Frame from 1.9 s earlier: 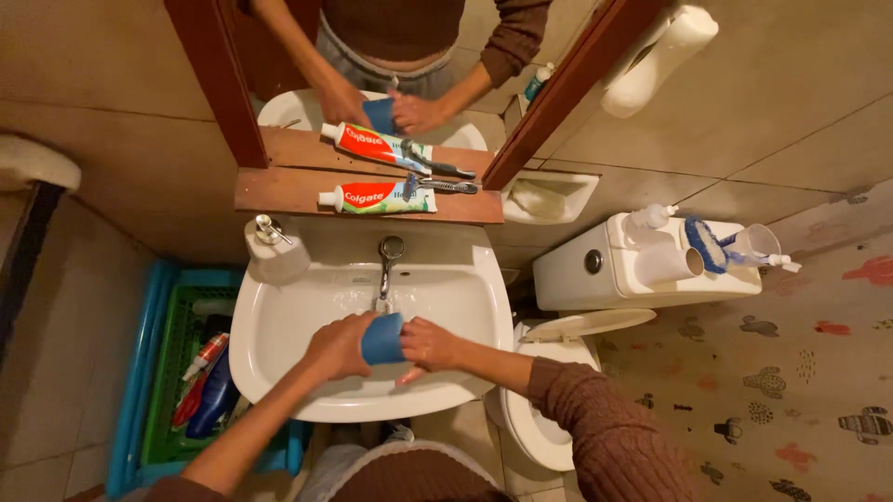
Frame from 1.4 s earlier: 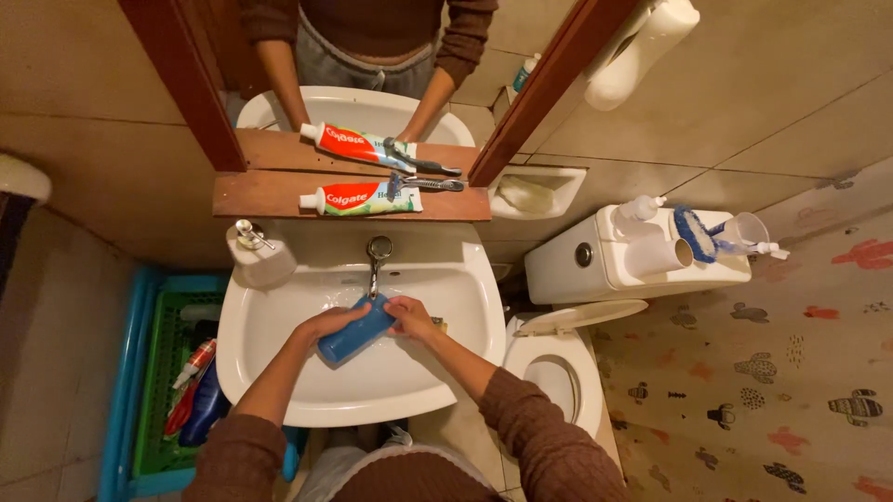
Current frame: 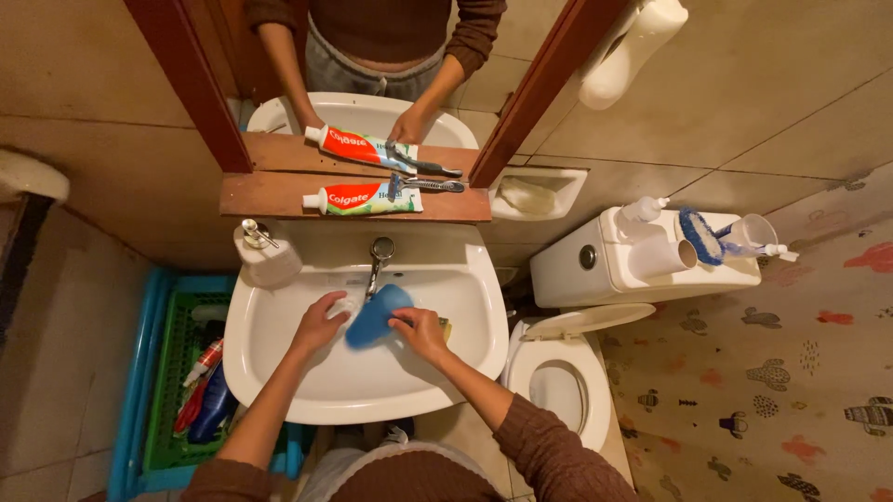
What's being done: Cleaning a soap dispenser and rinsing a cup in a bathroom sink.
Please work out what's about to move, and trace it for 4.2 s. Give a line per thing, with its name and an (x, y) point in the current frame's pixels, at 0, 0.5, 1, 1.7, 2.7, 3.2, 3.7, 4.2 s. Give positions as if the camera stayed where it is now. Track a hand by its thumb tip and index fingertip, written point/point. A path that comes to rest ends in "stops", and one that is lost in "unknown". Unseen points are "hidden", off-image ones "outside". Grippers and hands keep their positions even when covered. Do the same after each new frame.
blue plastic cup: (377, 317) (362, 327) (360, 312) (338, 349) (350, 341) (356, 329) (343, 322) (335, 313)
Colgate toothpaste tube: (364, 199) (364, 199) (364, 199) (364, 199) (364, 199) (364, 199) (364, 199) (368, 242)
black and silver razor: (427, 185) (427, 185) (427, 185) (427, 185) (404, 175) (378, 309) (337, 321) (331, 315)
left hand: (349, 314)/(344, 296) (367, 281)/(371, 280) (354, 299)/(351, 293) (372, 335)/(331, 337) (359, 374)/(337, 318) (365, 362)/(342, 308) (352, 349)/(324, 300) (350, 343)/(314, 299)
right hand: (392, 320)/(395, 313) (376, 321)/(377, 312) (368, 318)/(367, 310) (376, 333)/(360, 332) (420, 183)/(411, 169) (369, 316)/(363, 300) (359, 248)/(344, 199) (358, 259)/(345, 232)

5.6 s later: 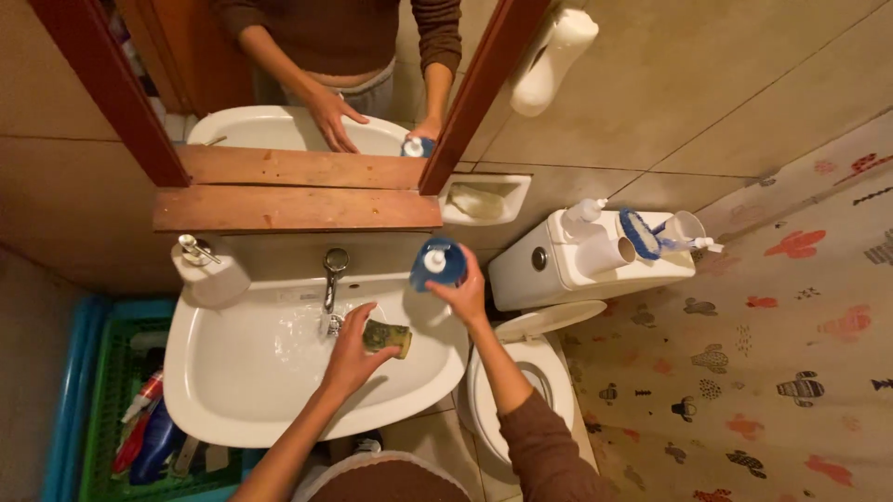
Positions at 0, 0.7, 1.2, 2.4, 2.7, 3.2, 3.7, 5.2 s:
blue plastic cup: (437, 266) (433, 247) stops
Colgate toothpaste tube: (435, 261) (431, 239) stops
left hand: (397, 352)/(370, 302) (322, 383)/(305, 357) (310, 386)/(293, 361) (325, 320)/(331, 304) (326, 321)/(333, 306) (324, 324)/(331, 308) (331, 335)/(323, 312) (320, 400)/(304, 359)
right hand: (426, 285)/(452, 245) (425, 259)/(446, 224) (429, 263)/(457, 226) (341, 269)/(339, 261) (327, 265)/(338, 264) (321, 259)/(321, 250) (343, 290)/(356, 276) (585, 322)/(598, 316)

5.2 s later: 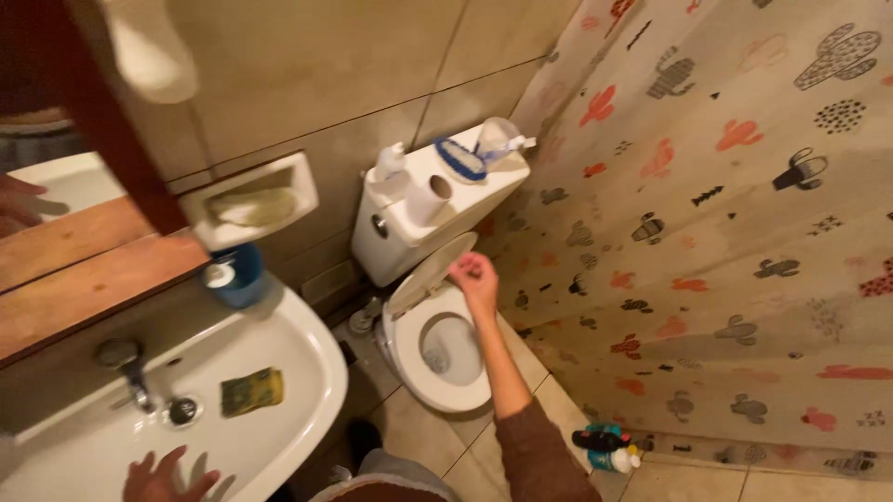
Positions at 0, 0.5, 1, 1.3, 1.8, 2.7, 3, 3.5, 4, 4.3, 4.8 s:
clear cup with toothbrushes: (497, 139) (493, 142) (519, 136) (518, 138) (251, 313) (173, 303) stops
yellow-green sponge: (253, 392) (253, 392) (253, 392) (253, 392) (253, 392) (253, 392) (253, 392) (226, 391) (231, 400) (229, 398) (225, 395)
right hand: (449, 268)/(460, 255) (484, 159)/(504, 146) (498, 147)/(516, 133) (497, 166)/(522, 127) (259, 345)/(255, 286) (210, 350)/(222, 322) (251, 415)/(199, 382) (207, 405)/(206, 394) (203, 409)/(235, 403) (215, 408)/(243, 405) (224, 407)/(250, 402)

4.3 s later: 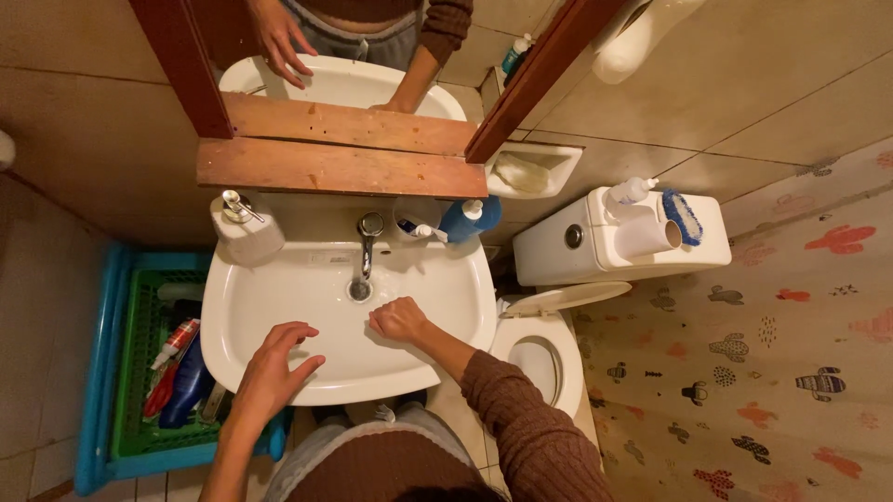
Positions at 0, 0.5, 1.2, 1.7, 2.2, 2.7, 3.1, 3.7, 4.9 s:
yellow-green sponge: (389, 315) (395, 312) (405, 306) (390, 313) (393, 319) (415, 310) (449, 324) (681, 277) (660, 259)
left hand: (321, 362)/(314, 333) (321, 360)/(313, 333) (313, 359)/(306, 332) (310, 361)/(305, 333) (307, 362)/(299, 343) (330, 379)/(314, 330) (371, 395)/(362, 368) (384, 432)/(374, 411) outside
right hand: (371, 316)/(387, 325) (377, 319)/(393, 326) (401, 323)/(398, 294) (391, 326)/(383, 305) (398, 328)/(388, 316) (416, 326)/(416, 305) (452, 336)/(451, 318) (665, 268)/(682, 263) (437, 408)/(434, 395)

